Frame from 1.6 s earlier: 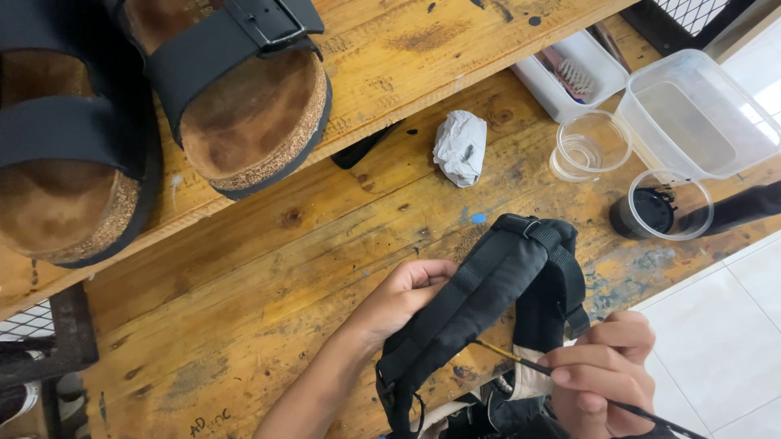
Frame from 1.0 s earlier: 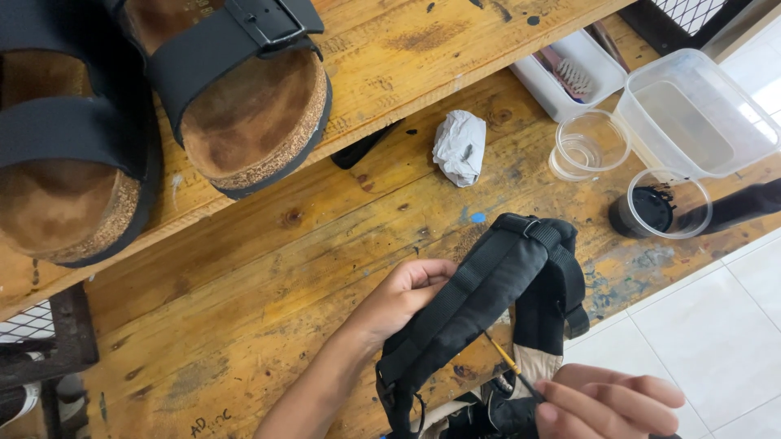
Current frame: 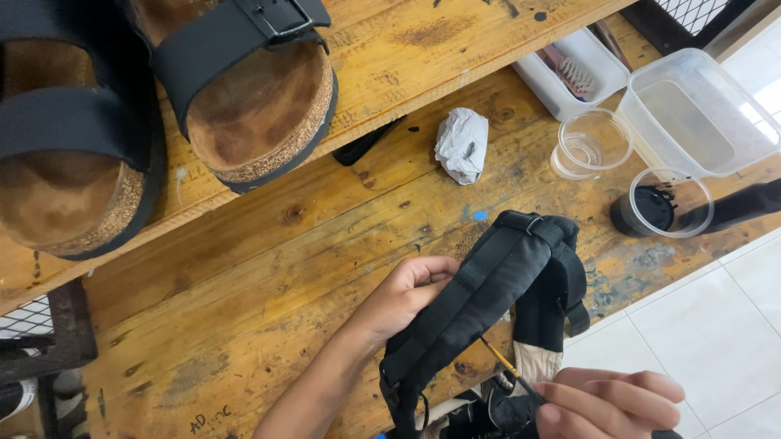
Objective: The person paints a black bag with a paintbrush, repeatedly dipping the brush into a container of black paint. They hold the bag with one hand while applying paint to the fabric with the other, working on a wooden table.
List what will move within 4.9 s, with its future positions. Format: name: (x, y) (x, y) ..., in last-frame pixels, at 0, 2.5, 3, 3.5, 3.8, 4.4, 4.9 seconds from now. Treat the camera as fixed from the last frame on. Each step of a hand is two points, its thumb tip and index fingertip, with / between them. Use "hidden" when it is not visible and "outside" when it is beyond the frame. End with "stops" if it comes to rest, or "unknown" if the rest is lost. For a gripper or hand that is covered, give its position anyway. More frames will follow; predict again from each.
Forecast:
black bag with padded strap: (497, 278) (497, 279) (488, 273) (491, 257) (491, 259) (474, 261) (436, 256)
thin black paintbrush: (532, 391) (539, 390) (767, 308) (745, 247) (744, 249) (727, 243) (726, 251)
left hand: (465, 282)/(478, 285) (463, 283)/(479, 281) (450, 282)/(465, 269) (451, 271)/(467, 265) (451, 275)/(465, 265) (435, 282)/(447, 271) (395, 300)/(400, 282)
right hand: (614, 392)/(572, 387) (578, 380)/(558, 389) (771, 297)/(735, 283) (739, 227)/(706, 228) (738, 228)/(707, 228) (721, 223)/(698, 225) (725, 232)/(703, 231)

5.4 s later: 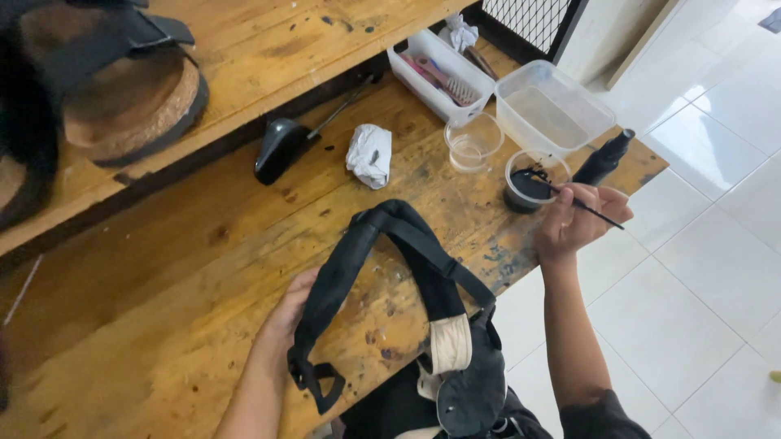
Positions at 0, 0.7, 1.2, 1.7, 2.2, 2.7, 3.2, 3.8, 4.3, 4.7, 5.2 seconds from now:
black bag with padded strap: (421, 250) (438, 266) (404, 235) (385, 244) (386, 240) (380, 242) (368, 249) (360, 249) (355, 246) (348, 247) (351, 254)
thin black paintbrush: (583, 206) (583, 212) (583, 200) (578, 187) (575, 185) (581, 190) (478, 210) (428, 205) (456, 184) (442, 193) (396, 229)
left hand: (329, 294)/(340, 273) (321, 270)/(326, 254) (324, 281)/(331, 267) (313, 291)/(326, 283) (305, 297)/(321, 283) (318, 289)/(334, 278) (327, 285)/(349, 268) (325, 287)/(338, 272) (310, 273)/(333, 267) (307, 272)/(320, 260) (315, 273)/(326, 265)
right hand: (574, 191)/(561, 191) (575, 199)/(559, 197) (578, 186)/(566, 191) (567, 170)/(554, 177) (562, 169)/(553, 175) (574, 174)/(560, 180) (491, 202)/(475, 212) (416, 211)/(409, 219) (447, 185)/(439, 194) (437, 194)/(431, 202) (380, 238)/(377, 238)

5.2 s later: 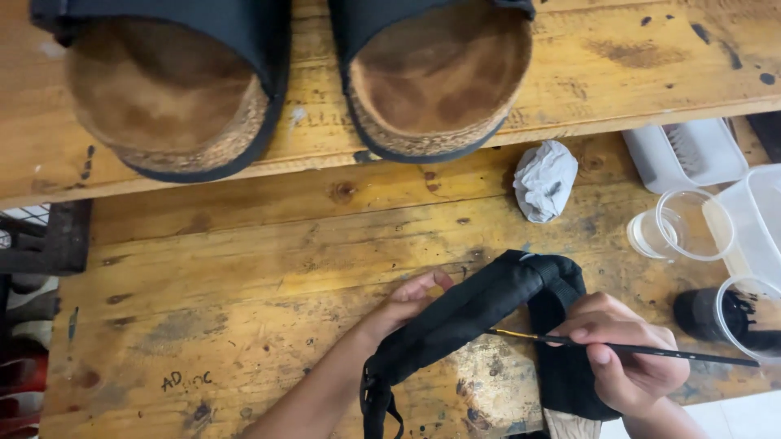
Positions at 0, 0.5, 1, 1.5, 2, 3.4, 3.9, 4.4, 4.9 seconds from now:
thin black paintbrush: (622, 348) (614, 344) (615, 355) (612, 365) (628, 364) (631, 365) (626, 375) (693, 375) outside
left hand: (442, 301)/(452, 291) (441, 304)/(454, 296) (445, 303)/(455, 296) (444, 304)/(455, 296) (445, 304)/(456, 297) (443, 307)/(457, 298) (443, 305)/(458, 298) (440, 305)/(455, 298) (422, 299)/(441, 294)
right hand: (596, 349)/(576, 334) (581, 341)/(567, 332) (577, 350)/(562, 339) (573, 359)/(557, 344) (586, 355)/(568, 342) (588, 356)/(574, 347) (579, 365)/(569, 352) (663, 367)/(643, 350) outside

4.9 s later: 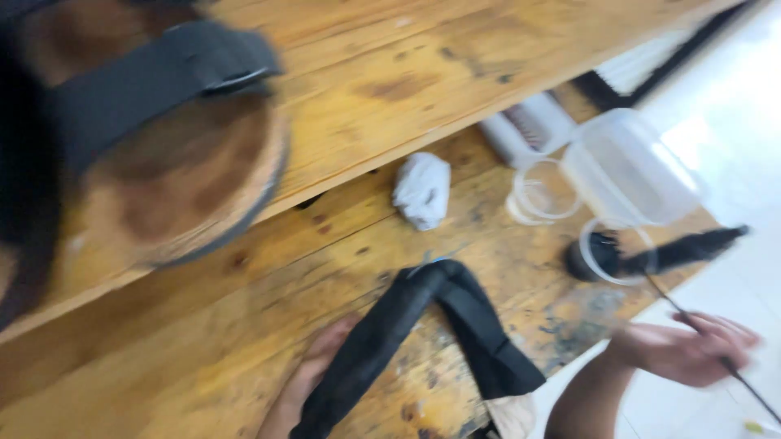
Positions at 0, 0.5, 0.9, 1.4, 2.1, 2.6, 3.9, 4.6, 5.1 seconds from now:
black bag with padded strap: (405, 305) (401, 286) (398, 286) (398, 300) (402, 311) stops
thin black paintbrush: (708, 344) (675, 278) (667, 270) (698, 293) (501, 313) (493, 322) (505, 321) (512, 341) (518, 341)
left hand: (347, 337)/(369, 324) (320, 334)/(341, 318) (325, 335)/(345, 317) (342, 334)/(364, 319) (354, 342)/(373, 322) stops
right hand: (724, 340)/(695, 329) (661, 260)/(642, 261) (656, 254)/(635, 257) (713, 287)/(690, 289) (480, 321)/(462, 318) (469, 330)/(455, 327) (476, 325)/(463, 323) (479, 343)/(468, 336) (483, 339)/(471, 332)

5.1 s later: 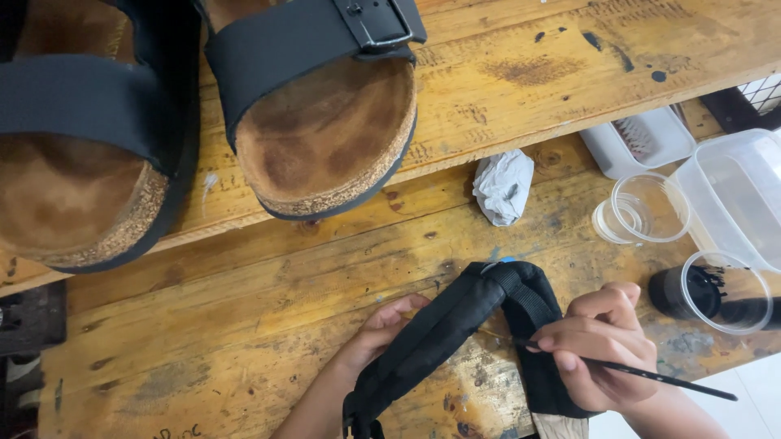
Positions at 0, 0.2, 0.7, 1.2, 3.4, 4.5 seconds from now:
thin black paintbrush: (605, 365) (613, 368) (578, 399) (535, 385) outside (609, 322)
right hand: (564, 354)/(549, 343) (574, 359)/(558, 350) (555, 392)/(553, 375) (567, 391)/(553, 374) outside/(776, 321) (584, 321)/(563, 320)

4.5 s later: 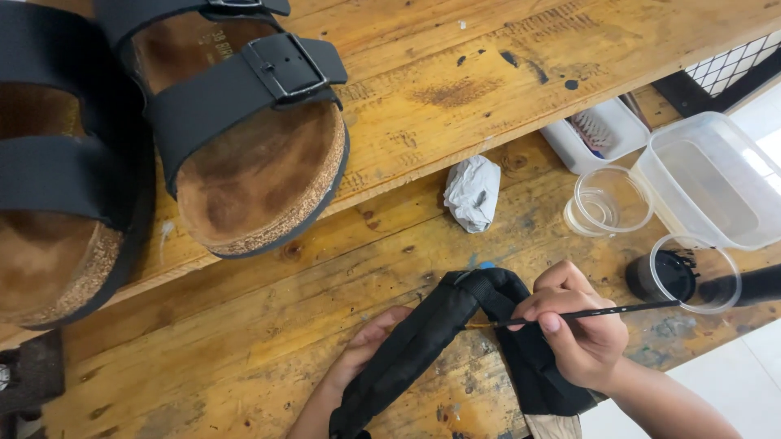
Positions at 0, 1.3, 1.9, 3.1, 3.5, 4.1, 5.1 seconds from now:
thin black paintbrush: (571, 315) (543, 394) (530, 394) (737, 323) (736, 318) outside (507, 368)
right hand: (547, 315)/(530, 317) (533, 393)/(524, 376) (523, 398)/(514, 382) (732, 306)/(710, 296) (729, 304)/(710, 293) outside/(765, 323) (524, 401)/(522, 385)

